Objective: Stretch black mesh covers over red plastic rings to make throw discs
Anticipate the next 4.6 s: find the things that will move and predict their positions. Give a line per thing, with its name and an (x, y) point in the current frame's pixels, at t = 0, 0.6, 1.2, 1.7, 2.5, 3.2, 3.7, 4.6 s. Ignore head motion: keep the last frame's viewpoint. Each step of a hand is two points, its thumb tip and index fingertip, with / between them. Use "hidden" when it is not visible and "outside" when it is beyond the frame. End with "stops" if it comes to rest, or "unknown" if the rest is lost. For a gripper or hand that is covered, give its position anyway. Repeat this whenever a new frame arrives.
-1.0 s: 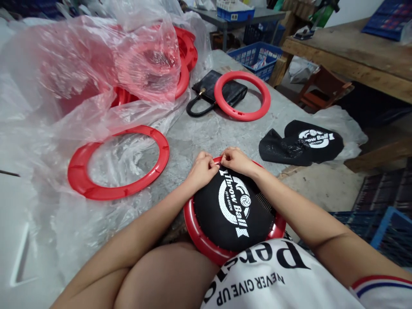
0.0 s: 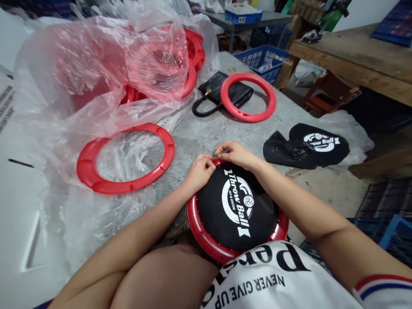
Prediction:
left hand: (213, 166)/(213, 170) (210, 165)/(211, 168) (212, 167)/(214, 169) (212, 166)/(212, 168) (210, 166)/(211, 168) (206, 167)/(209, 163) (206, 171)/(206, 174) (198, 169)/(202, 167)
right hand: (219, 158)/(216, 156) (219, 163)/(218, 165) (219, 165)/(220, 166) (217, 165)/(219, 167) (218, 163)/(221, 166) (223, 158)/(218, 155) (222, 155)/(218, 152) (212, 158)/(211, 158)

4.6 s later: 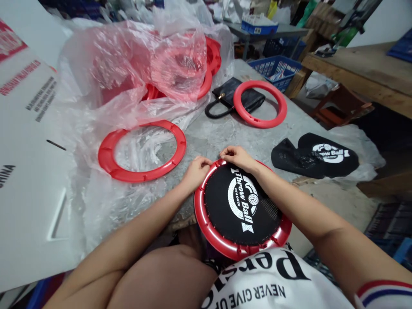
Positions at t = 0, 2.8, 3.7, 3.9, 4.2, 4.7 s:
red ring with black Throw Ball mesh: (242, 209) (241, 176) (236, 177) (235, 176) (237, 177) (241, 174)
red plastic ring: (143, 151) (143, 151) (147, 152) (147, 153) (145, 136) (243, 166)
left hand: (208, 168)/(212, 166) (196, 161)/(202, 159) (182, 161)/(177, 157) (179, 159)/(180, 156) (172, 141)/(174, 125) (197, 142)/(195, 147)
right hand: (222, 159)/(221, 159) (279, 235)/(277, 242) (244, 210)/(238, 199) (244, 210)/(237, 199) (260, 196)/(254, 184) (299, 156)/(282, 148)

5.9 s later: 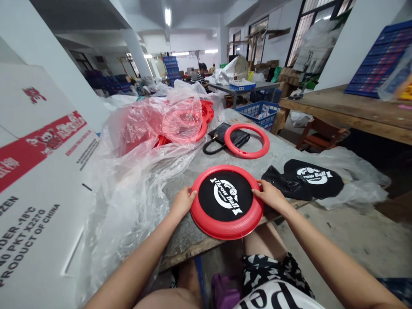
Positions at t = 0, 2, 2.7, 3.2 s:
red ring with black Throw Ball mesh: (226, 197) outside outside outside
red plastic ring: (227, 201) outside outside outside
left hand: (195, 191)/(193, 189) outside outside/(335, 305) outside
right hand: (253, 189)/(255, 182) (352, 245)/(337, 241) outside outside

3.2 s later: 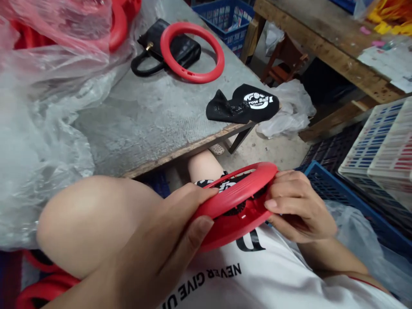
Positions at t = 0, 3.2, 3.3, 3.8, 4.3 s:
red ring with black Throw Ball mesh: (230, 215) (212, 218) (211, 218) (217, 197) (205, 186)
red plastic ring: (229, 194) (212, 207) (212, 207) (217, 192) (205, 182)
left hand: (208, 214)/(223, 196) (214, 257)/(214, 214) (214, 255)/(216, 214) (214, 214)/(213, 188) (217, 167)/(211, 163)

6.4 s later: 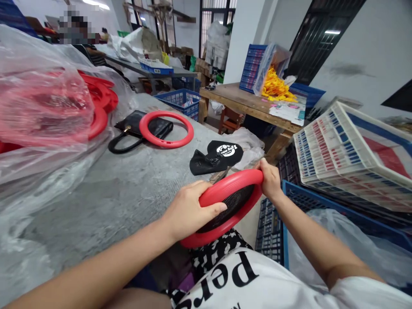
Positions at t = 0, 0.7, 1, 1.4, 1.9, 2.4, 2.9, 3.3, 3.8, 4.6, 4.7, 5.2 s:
red ring with black Throw Ball mesh: (224, 210) (219, 225) (224, 207) (219, 210) (216, 213) (231, 190) (224, 197) (226, 192) (220, 209) (226, 195) (225, 198) (221, 185)
red plastic ring: (223, 207) (218, 222) (223, 204) (218, 207) (215, 210) (231, 187) (224, 193) (224, 188) (219, 205) (225, 192) (224, 194) (219, 182)
left hand: (222, 202)/(215, 200) (229, 204)/(220, 204) (226, 199)/(220, 195) (221, 198)/(217, 195) (230, 199)/(219, 194) (224, 196)/(209, 184) (219, 201)/(210, 191) (212, 203)/(209, 199) (222, 197)/(218, 186) (217, 198)/(213, 193) (217, 197)/(213, 190) (210, 188)/(205, 187)
right hand: (262, 160)/(255, 176) (227, 178)/(230, 185) (251, 159)/(249, 175) (253, 163)/(247, 179) (225, 177)/(231, 184) (270, 138)/(264, 155) unknown

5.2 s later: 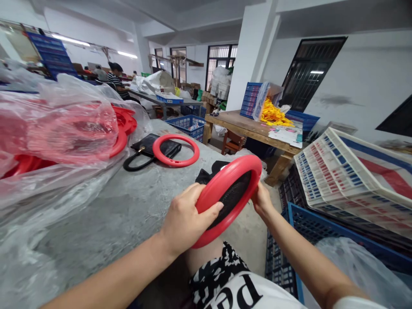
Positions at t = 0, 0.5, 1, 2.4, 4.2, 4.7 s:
red ring with black Throw Ball mesh: (227, 202) (221, 218) (233, 202) (235, 197) (243, 200) (242, 193)
red plastic ring: (225, 199) (220, 215) (231, 199) (233, 194) (241, 197) (239, 190)
left hand: (218, 202)/(213, 201) (224, 219)/(218, 218) (223, 209)/(220, 197) (218, 203)/(216, 197) (228, 219)/(227, 221) (227, 217)/(221, 218)
right hand: (260, 172)/(253, 178) (227, 193)/(233, 197) (259, 157)/(251, 174) (274, 157)/(269, 171) unknown

